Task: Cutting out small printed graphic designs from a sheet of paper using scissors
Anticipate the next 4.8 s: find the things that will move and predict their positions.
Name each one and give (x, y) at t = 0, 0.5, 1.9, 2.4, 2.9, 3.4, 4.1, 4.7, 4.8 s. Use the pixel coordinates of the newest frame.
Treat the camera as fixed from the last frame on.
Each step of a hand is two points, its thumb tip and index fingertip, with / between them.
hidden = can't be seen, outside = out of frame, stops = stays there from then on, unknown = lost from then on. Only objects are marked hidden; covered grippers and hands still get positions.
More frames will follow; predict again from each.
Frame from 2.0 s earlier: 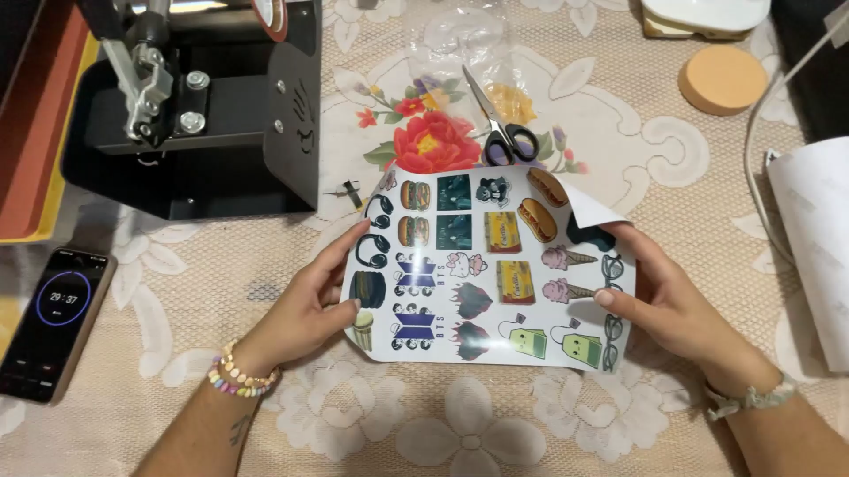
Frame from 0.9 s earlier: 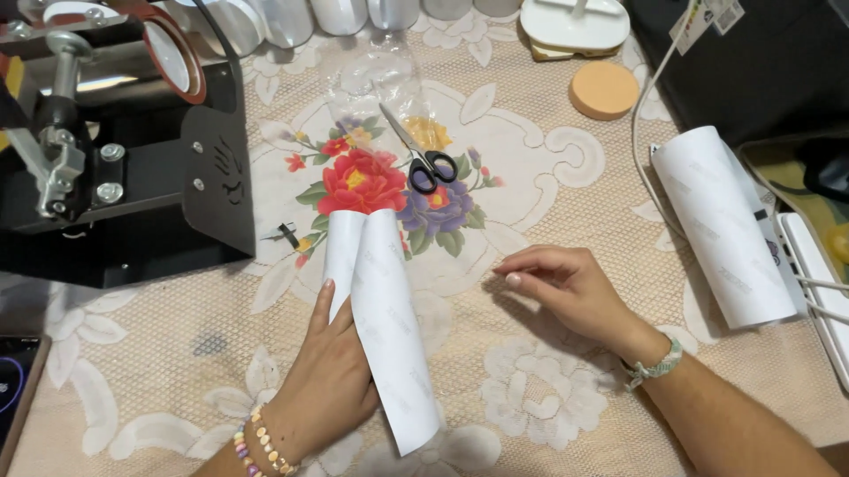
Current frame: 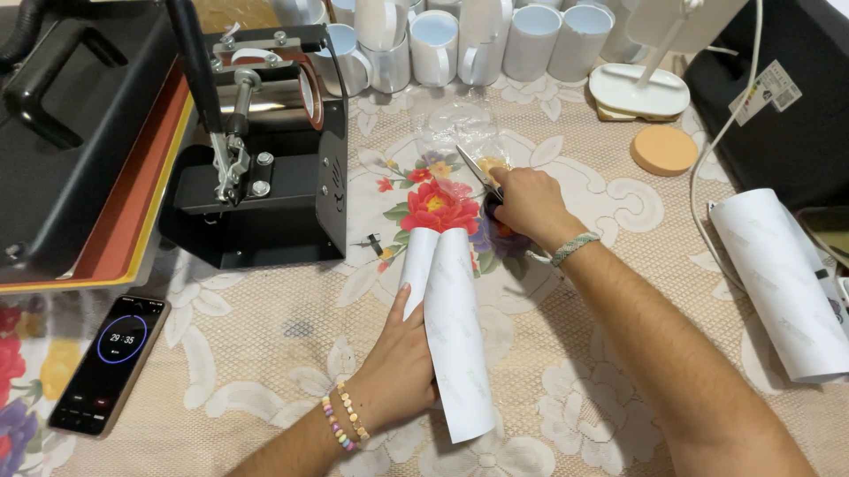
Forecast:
printed sticker sheet: (451, 325) (447, 325) (469, 307) (490, 346) stops
black-handled scissors: (487, 183) (516, 176) (584, 337) (588, 343) (578, 355) (576, 358) (576, 354) (574, 349) (567, 335)
left hand: (451, 373)/(467, 337) (451, 376)/(465, 340) (428, 324)/(436, 326) (539, 325)/(524, 261) (578, 306)/(574, 307) (581, 287)/(578, 288) (580, 259)/(577, 285) (550, 211)/(552, 230) (469, 153)/(496, 184)
right hand: (509, 208)/(503, 191) (508, 209)/(508, 174) (684, 374)/(546, 362) (686, 392)/(567, 379) (656, 403)/(551, 393) (646, 403)/(548, 396) (648, 399)/(547, 388) (643, 394)/(541, 379) (615, 378)/(524, 348)

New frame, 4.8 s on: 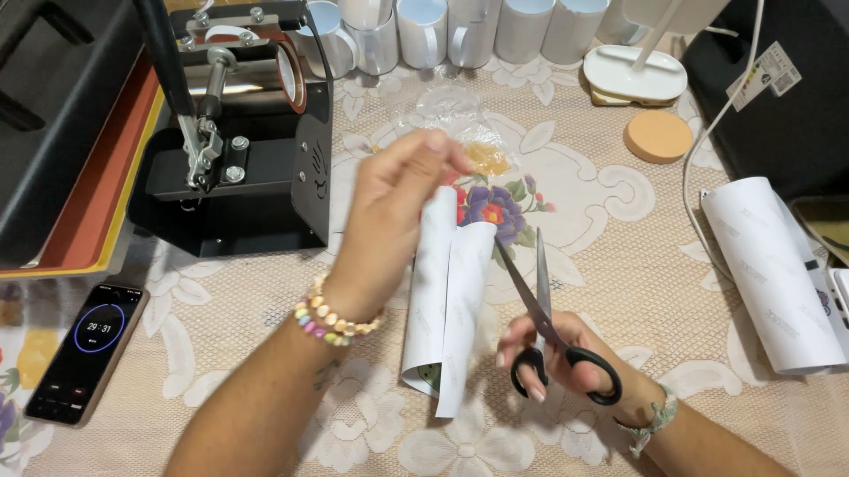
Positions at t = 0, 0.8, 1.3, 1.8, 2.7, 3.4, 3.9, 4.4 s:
printed sticker sheet: (446, 298) (448, 262) (469, 276) (468, 249) (526, 259) (479, 260) (479, 258) (455, 255)
black-handled scissors: (545, 329) (510, 332) (569, 269) (560, 280) (541, 313) (525, 307) (564, 283) (604, 264)
left hand: (438, 138)/(469, 171) (463, 340)/(470, 312) (443, 351)/(458, 335) (419, 325)/(394, 259) (482, 363)/(494, 327) (447, 307)/(447, 290) (420, 304)/(414, 266) (411, 291)/(368, 228)
right hand: (589, 373)/(502, 341) (500, 356)/(515, 349) (534, 277)/(546, 266) (529, 286)/(519, 262) (508, 307)/(523, 273) (502, 336)/(508, 277) (532, 285)/(550, 244) (586, 278)/(582, 242)

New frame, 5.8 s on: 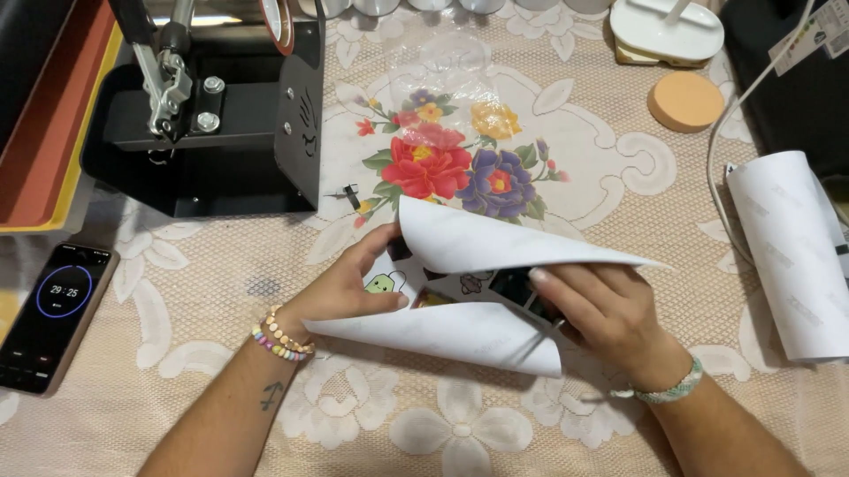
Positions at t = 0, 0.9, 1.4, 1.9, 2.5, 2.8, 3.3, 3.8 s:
printed sticker sheet: (475, 288) (453, 340) (461, 369) (447, 314) (449, 318) (451, 310) (446, 303) (447, 294)
black-handled scissors: (550, 326) (535, 235) (534, 226) (550, 216) (683, 394) (634, 371) (596, 326) (593, 333)
left hand: (402, 300)/(403, 224) (469, 392)/(472, 396) outside/(415, 468) (483, 360)/(497, 322) (527, 282)/(528, 300) (494, 316)/(558, 277) (493, 324)/(550, 265) (490, 254)/(526, 267)
right hand: (552, 292)/(540, 275) (501, 264)/(523, 273) (490, 253)/(506, 258) (505, 231)/(517, 237) (667, 448)/(652, 392) (617, 419)/(635, 399) (581, 364)/(593, 348) (579, 374)/(593, 358)

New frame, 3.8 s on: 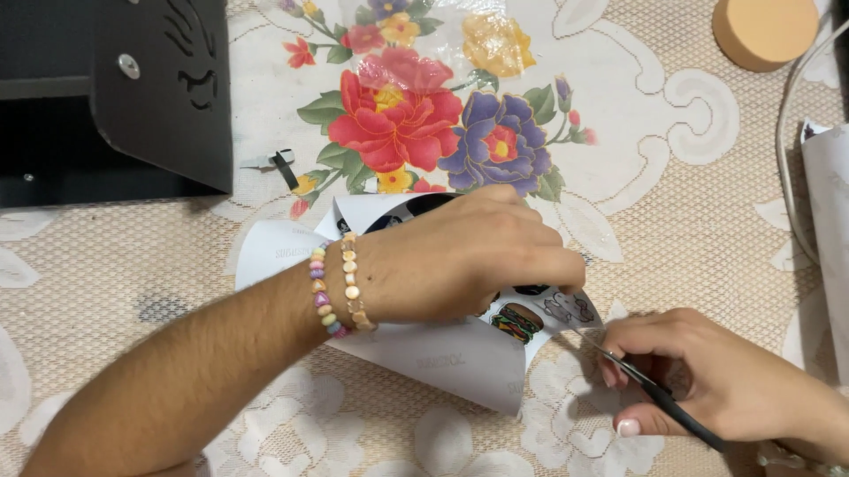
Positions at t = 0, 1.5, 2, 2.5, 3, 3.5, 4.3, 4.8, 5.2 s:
printed sticker sheet: (431, 331) (443, 321) (443, 322) (441, 325) (439, 326) (423, 304) (411, 325) (478, 397) (475, 374)
black-handled scissors: (624, 364) (616, 367) (615, 365) (601, 361) (595, 357) (611, 362) outside (648, 450) (660, 433)
left hand: (494, 267)/(551, 297) (495, 256)/(580, 288) (502, 259)/(575, 290) (502, 259)/(579, 299) (519, 267)/(584, 289) (362, 254)/(367, 253) (316, 236)/(349, 198) outside/(399, 318) (366, 399)/(441, 397)
right hand: (606, 427)/(619, 392) (593, 386)/(615, 396) (597, 387)/(612, 395) (587, 387)/(600, 397) (584, 386)/(600, 398) (585, 380)/(595, 388) outside (628, 472)/outside (629, 456)/(626, 460)

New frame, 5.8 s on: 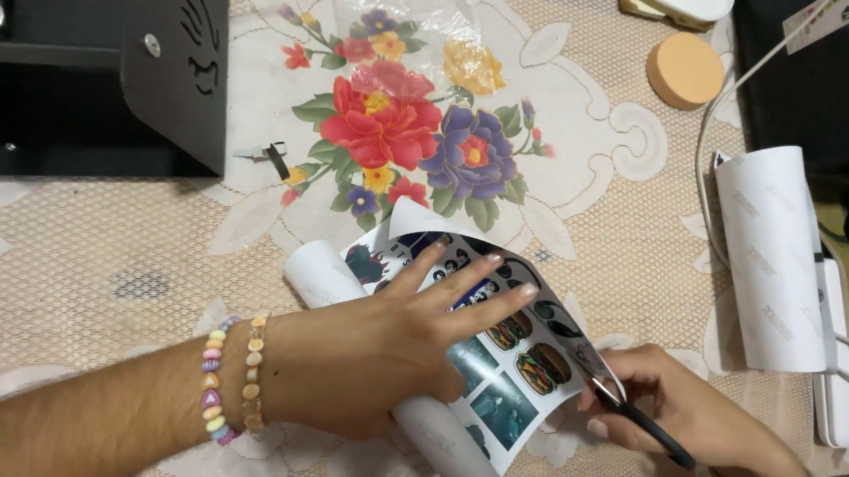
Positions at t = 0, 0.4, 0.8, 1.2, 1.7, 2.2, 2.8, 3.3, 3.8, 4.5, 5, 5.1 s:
printed sticker sheet: (451, 338) (450, 337) (434, 335) (445, 319) (444, 332) (430, 349) (432, 355) (424, 345) (426, 347) (436, 348) (440, 354) (442, 355)
black-handled scissors: (600, 388) (589, 388) (605, 408) (608, 405) (642, 444) (626, 454) hidden hidden hidden hidden hidden hidden
left hand: (392, 382)/(419, 409) (468, 391)/(424, 377) (435, 340)/(405, 287) (423, 291)/(466, 217) (413, 298)/(470, 223) (387, 310)/(480, 262) (396, 318)/(474, 264) (389, 307)/(354, 291) (383, 303)/(379, 295) (393, 316)/(339, 284) (398, 320)/(373, 304) (399, 317)/(470, 264)
right hand: (582, 420)/(589, 419) (578, 420)/(585, 423) (576, 423)/(590, 428) (577, 420)/(583, 424) (613, 447)/(601, 412) (577, 445)/(606, 443) (601, 468)/(591, 467) (592, 445)/(556, 405) (594, 447)/(563, 428) (619, 430)/(622, 426) (609, 425)/(635, 418) (585, 407)/(646, 410)

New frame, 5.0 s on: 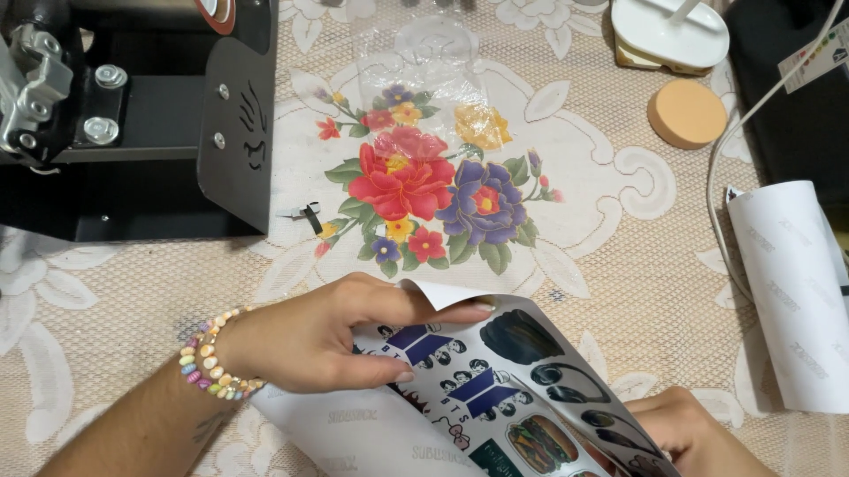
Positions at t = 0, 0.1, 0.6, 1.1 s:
printed sticker sheet: (451, 400) (453, 401) (456, 414) (464, 428)
left hand: (414, 369)/(392, 354) (414, 366)/(476, 317) (414, 375)/(481, 335) (419, 395)/(487, 370)
right hand: (629, 473)/(660, 466) (610, 454)/(674, 459) (625, 461)/(670, 470) (602, 455)/(582, 442)

